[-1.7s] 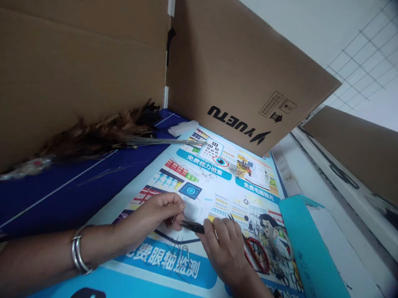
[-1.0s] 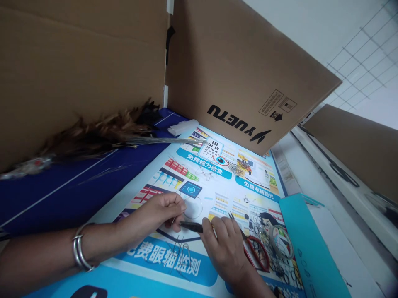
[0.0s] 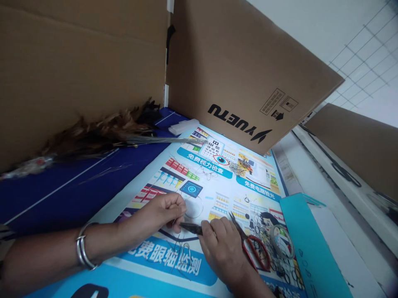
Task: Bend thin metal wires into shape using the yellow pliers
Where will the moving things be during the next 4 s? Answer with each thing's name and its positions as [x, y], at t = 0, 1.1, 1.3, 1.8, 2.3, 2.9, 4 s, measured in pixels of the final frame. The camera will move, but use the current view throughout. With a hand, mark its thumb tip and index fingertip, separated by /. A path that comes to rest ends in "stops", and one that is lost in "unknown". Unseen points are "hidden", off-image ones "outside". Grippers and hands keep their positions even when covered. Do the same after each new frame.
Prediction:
yellow-handled pliers: [199, 229] [200, 237] [200, 238] [200, 239] [200, 231] [201, 232] [205, 225]
thin bent metal wire: [183, 218] [186, 220] [186, 220] [186, 221] [186, 218] [186, 218] [187, 210]
right hand: [203, 232]/[203, 222] [199, 246]/[211, 253] [199, 246]/[211, 256] [198, 250]/[206, 257] [202, 235]/[203, 232] [201, 237]/[201, 233] [204, 230]/[205, 225]

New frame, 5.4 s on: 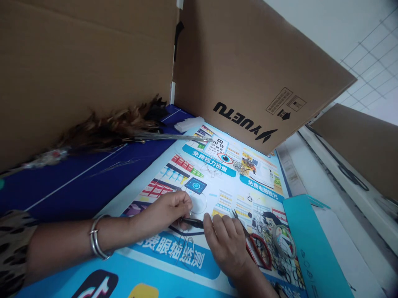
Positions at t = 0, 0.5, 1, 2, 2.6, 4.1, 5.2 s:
yellow-handled pliers: [200, 223] [200, 224] [200, 225] [201, 232] [203, 228] [210, 221] [208, 221]
thin bent metal wire: [190, 212] [190, 212] [189, 211] [189, 213] [191, 211] [187, 199] hidden
left hand: [197, 206]/[189, 210] [196, 205]/[190, 211] [196, 204]/[189, 210] [191, 209]/[188, 215] [193, 205]/[191, 213] [184, 199]/[187, 200] [179, 250]/[181, 251]
right hand: [212, 227]/[205, 217] [212, 228]/[205, 217] [210, 228]/[205, 218] [198, 238]/[202, 240] [201, 233]/[202, 230] [205, 225]/[206, 225] [204, 228]/[205, 221]

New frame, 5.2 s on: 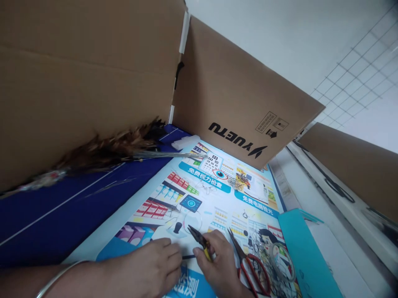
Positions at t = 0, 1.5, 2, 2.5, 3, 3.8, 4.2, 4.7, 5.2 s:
yellow-handled pliers: [202, 241] [197, 244] [198, 245] [197, 246] [197, 246] [196, 246] [196, 247] [195, 248] [193, 248]
thin bent metal wire: hidden hidden hidden hidden hidden hidden hidden [195, 196] [204, 181]
left hand: [171, 276]/[173, 277] [182, 271]/[190, 277] [183, 268]/[186, 278] [182, 270]/[180, 283] [181, 273]/[182, 283] [181, 277]/[180, 286] [182, 288]/outside [191, 198]/[192, 200] [203, 176]/[200, 176]
right hand: [198, 249]/[199, 241] [194, 254]/[196, 245] [195, 255]/[196, 245] [194, 257]/[195, 246] [196, 256]/[195, 246] [194, 258]/[195, 245] [194, 258]/[196, 249] [191, 258]/[195, 249] [189, 259]/[193, 249]

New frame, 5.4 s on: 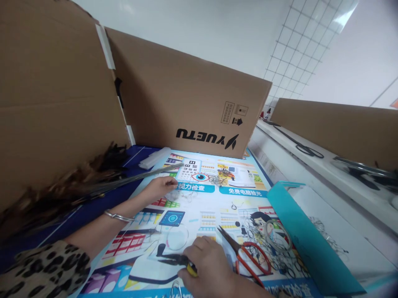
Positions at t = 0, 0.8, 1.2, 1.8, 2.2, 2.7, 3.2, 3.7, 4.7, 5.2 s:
thin bent metal wire: [182, 190] [183, 192] [183, 192] [183, 199] [182, 200] hidden hidden hidden hidden hidden
left hand: [179, 186]/[177, 187] [179, 188]/[178, 187] [180, 190]/[179, 188] [176, 200]/[181, 199] [169, 203]/[178, 206] [169, 204]/[181, 204] [172, 209]/[183, 212] [177, 210]/[187, 211] [174, 204]/[184, 203] unknown

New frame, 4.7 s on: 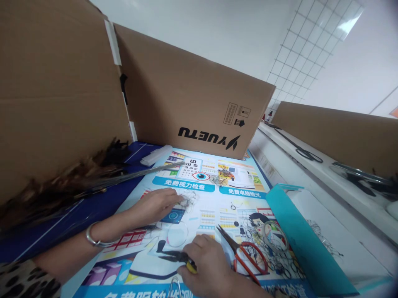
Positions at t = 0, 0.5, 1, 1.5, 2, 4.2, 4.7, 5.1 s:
yellow-handled pliers: [183, 257] [183, 257] [184, 256] [190, 246] [186, 250] stops
right hand: [180, 272]/[184, 259] [181, 270]/[184, 258] [182, 269]/[185, 259] [183, 260]/[185, 247] [180, 263]/[183, 248] stops

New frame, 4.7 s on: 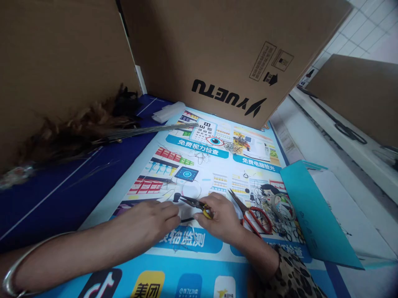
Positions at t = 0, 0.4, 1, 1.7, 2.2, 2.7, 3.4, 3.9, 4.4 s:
yellow-handled pliers: [200, 205] [200, 205] [206, 199] [211, 197] [208, 204] [210, 201] [209, 196] [206, 197] [206, 197]
thin bent metal wire: hidden [184, 220] [192, 205] [198, 201] [198, 213] [200, 209] [190, 185] [187, 189] [188, 189]
left hand: [168, 221]/[174, 227] [171, 222]/[175, 226] [191, 195]/[186, 206] [199, 198]/[195, 199] [201, 214]/[199, 212] [201, 208]/[199, 213] [190, 180]/[186, 189] stops
right hand: [196, 216]/[198, 206] [196, 216]/[198, 204] [198, 207]/[199, 203] [202, 206]/[202, 204] [199, 212]/[204, 214] [201, 207]/[206, 210] [205, 201]/[210, 194] [211, 200]/[210, 192] [211, 200]/[210, 191]

